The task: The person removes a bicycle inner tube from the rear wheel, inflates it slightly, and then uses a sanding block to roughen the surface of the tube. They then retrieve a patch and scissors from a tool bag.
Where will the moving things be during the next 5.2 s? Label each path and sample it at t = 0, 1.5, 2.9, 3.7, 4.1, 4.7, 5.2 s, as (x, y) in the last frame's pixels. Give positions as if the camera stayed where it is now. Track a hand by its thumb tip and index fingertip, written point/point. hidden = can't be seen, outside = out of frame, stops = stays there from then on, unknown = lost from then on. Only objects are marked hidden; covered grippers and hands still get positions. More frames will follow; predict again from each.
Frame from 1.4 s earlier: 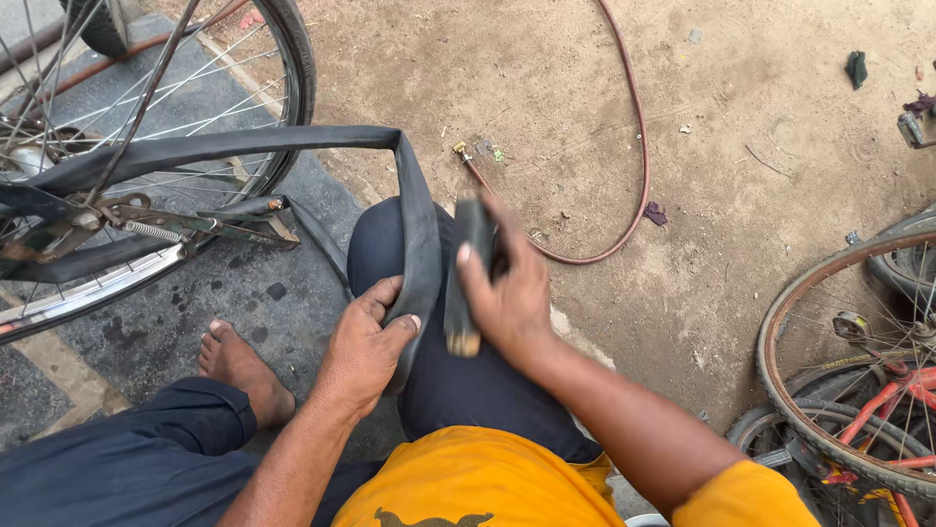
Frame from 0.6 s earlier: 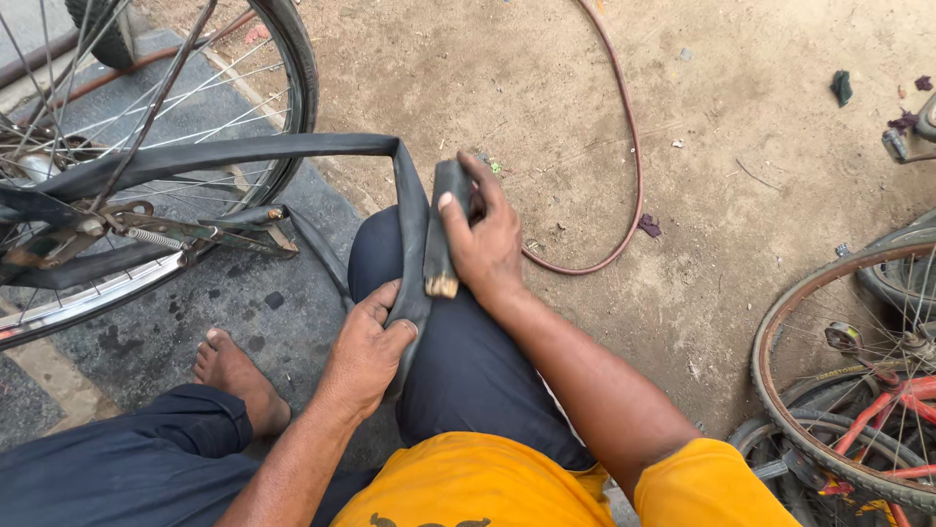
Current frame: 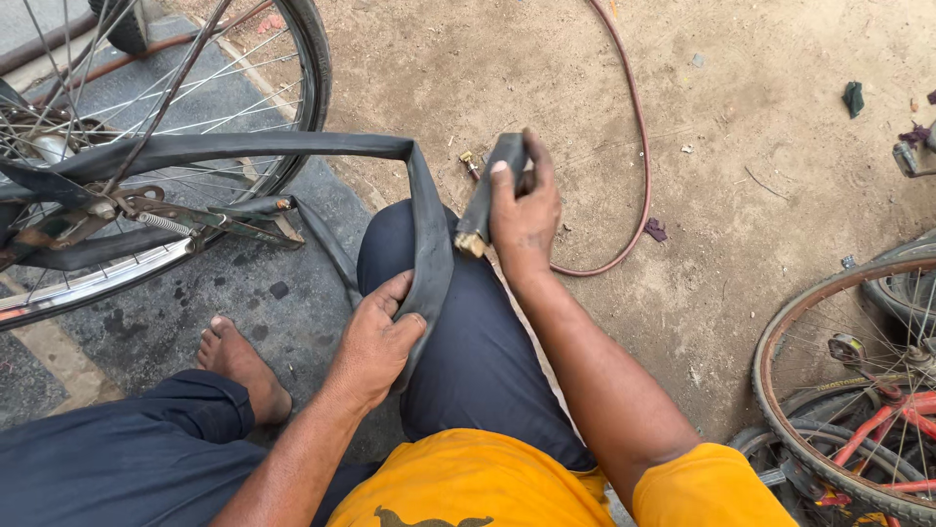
black bicycle inner tube: (426, 202) (422, 192) (417, 194) (425, 192) (431, 183) (423, 190) (419, 195)
wooden sanding block: (490, 193) (480, 201) (451, 196) (439, 310) (467, 324) (448, 324) (440, 325)
left hand: (422, 321)/(431, 277) (423, 321)/(423, 271) (418, 329)/(422, 267) (418, 327)/(425, 256) (420, 323)/(432, 275) stops
right hand: (499, 175)/(531, 137) (480, 173)/(511, 131) (462, 165)/(488, 123) (442, 294)/(451, 232) (460, 289)/(481, 220) (448, 308)/(456, 248) (441, 303)/(450, 242)

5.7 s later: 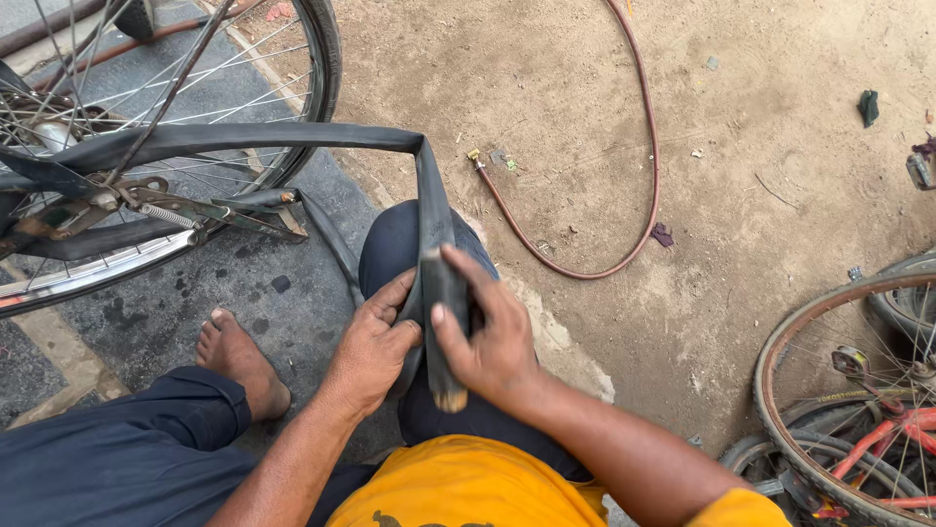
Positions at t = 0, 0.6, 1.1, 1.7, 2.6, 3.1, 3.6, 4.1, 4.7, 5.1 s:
black bicycle inner tube: (431, 195) (428, 189) (441, 270) (451, 256) (456, 217) (451, 207) (448, 213) (447, 214) (449, 212) (449, 222)
wooden sanding block: (445, 329) (447, 243) (435, 187) (484, 220) (484, 307) (468, 293) (473, 269) (474, 244) (495, 228) (481, 226)
left hand: (422, 327)/(431, 267) (425, 336)/(430, 266) (412, 331)/(414, 327) (444, 333)/(434, 331) (452, 332)/(454, 310) (445, 327)/(451, 307) (443, 328)/(447, 302) (442, 330)/(447, 295) stops
right hand: (444, 309)/(454, 248) (449, 221)/(471, 171) (442, 153)/(405, 114) (494, 188)/(463, 154) (473, 287)/(501, 220) (472, 284)/(493, 226) (472, 249)/(496, 193) (477, 220)/(507, 168) (495, 207)/(530, 159) (490, 201)/(522, 158)

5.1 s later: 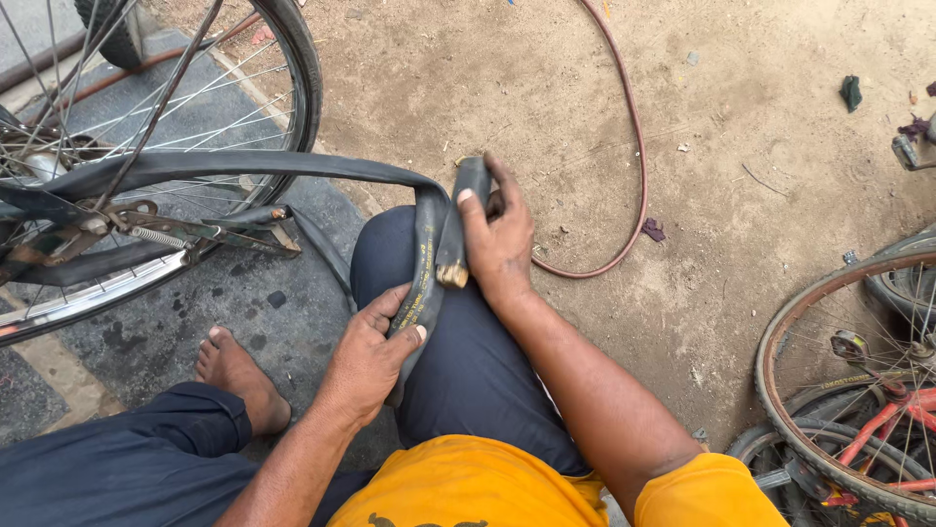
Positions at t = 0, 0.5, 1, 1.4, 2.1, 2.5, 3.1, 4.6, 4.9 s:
wooden sanding block: (462, 220) (469, 214) (472, 215) (462, 210) (467, 328) (485, 238) (458, 341) (462, 356) (462, 218)
right hand: (469, 194)/(500, 148) (475, 188)/(504, 145) (481, 190)/(516, 149) (466, 189)/(493, 147) (462, 298)/(484, 230) (486, 204)/(519, 155) (451, 304)/(472, 234) (451, 331)/(462, 258) (465, 197)/(491, 147)

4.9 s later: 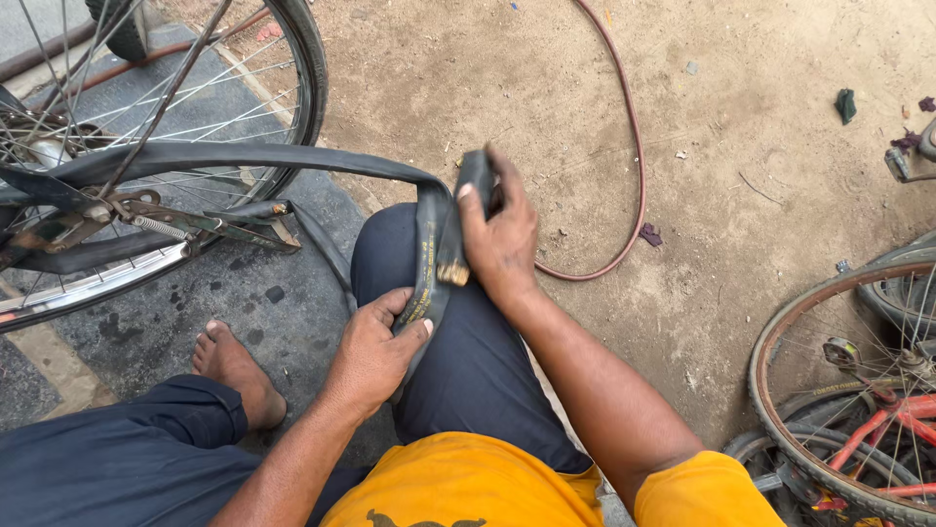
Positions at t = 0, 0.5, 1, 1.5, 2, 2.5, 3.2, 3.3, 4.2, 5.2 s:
wooden sanding block: (465, 217) (463, 213) (469, 201) (469, 195) (521, 242) (423, 432) (532, 193) (501, 241) (447, 366) (439, 346)
left hand: (430, 324)/(434, 302) (427, 327)/(433, 294) (425, 328)/(433, 283) (419, 336)/(421, 281) (423, 329)/(425, 316) (416, 333)/(425, 316) (387, 316)/(393, 285) (399, 317)/(405, 292) (425, 329)/(433, 311) (421, 329)/(428, 295)
right hand: (469, 196)/(495, 148) (467, 191)/(492, 146) (478, 180)/(505, 137) (471, 173)/(498, 137) (538, 226)/(526, 188) (452, 462)/(401, 392) (519, 194)/(540, 168) (508, 244)/(493, 194) (434, 355)/(458, 283) (432, 338)/(449, 271)

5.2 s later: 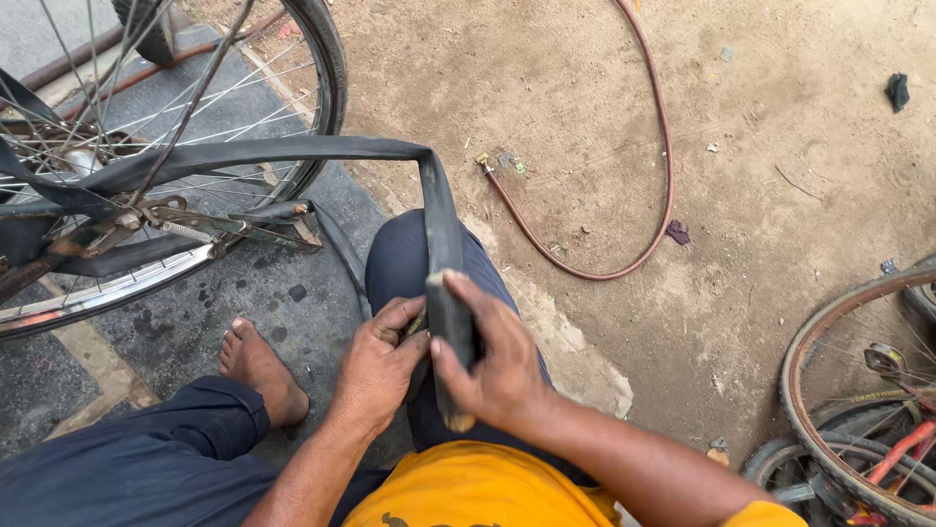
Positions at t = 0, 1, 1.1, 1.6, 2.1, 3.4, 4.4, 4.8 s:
black bicycle inner tube: (437, 205) (437, 205) (432, 196) (425, 186) (446, 198) (279, 289) stops
wooden sanding block: (450, 350) (444, 331) (446, 260) (440, 248) (464, 234) (137, 520) (344, 455) (344, 455)
left hand: (434, 333)/(441, 299) (428, 333)/(434, 289) (430, 336)/(435, 288) (425, 340)/(426, 283) (440, 341)/(444, 284) outside outside (291, 515)/(287, 514)
right hand: (444, 342)/(462, 276) (437, 316)/(458, 250) (453, 249)/(478, 199) (449, 228)/(475, 179) (469, 218)/(494, 174) (260, 508)/(226, 417) (322, 459)/(311, 438) (321, 453)/(317, 434)

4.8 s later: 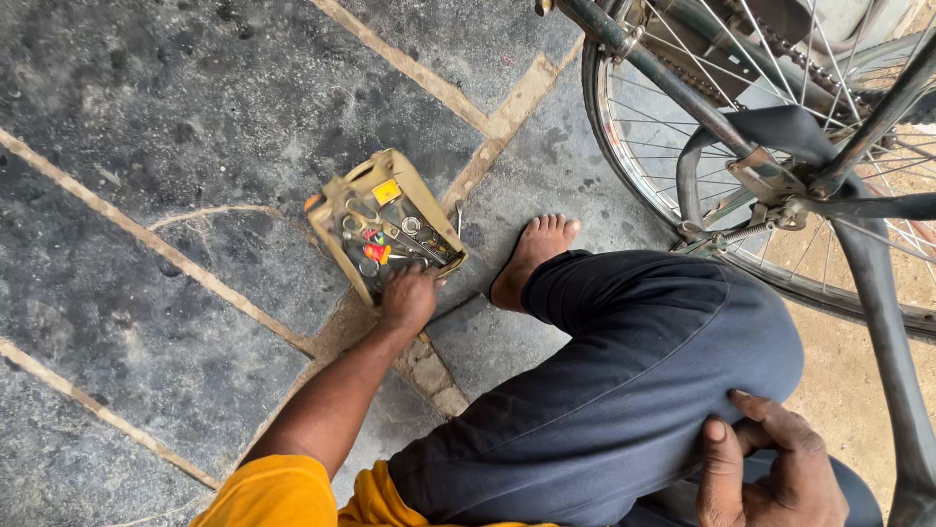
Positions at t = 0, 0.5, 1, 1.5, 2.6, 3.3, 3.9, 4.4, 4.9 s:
tan plastic tool tray: (385, 231) (404, 229) stops
brass-handled scissors: (392, 237) (418, 245) (398, 281) (408, 277) (408, 277) (422, 259) (419, 270) outside (907, 508)
small gray rubber patch: hidden hidden hidden hidden hidden (391, 245) (422, 244) (926, 481) outside
left hand: (438, 285)/(432, 278) (397, 230)/(395, 226) (397, 288)/(391, 277) (393, 219)/(398, 204) (404, 214)/(398, 198) (414, 274)/(414, 271) (412, 249)/(410, 234) (920, 473)/(923, 470) outside
right hand: (717, 413)/(748, 413) (721, 404)/(756, 401) (721, 400)/(757, 396) (725, 392)/(758, 395) (727, 395)/(774, 391) (723, 388)/(757, 384) (697, 439)/(711, 415) (811, 518)/(916, 492) outside/(805, 512)

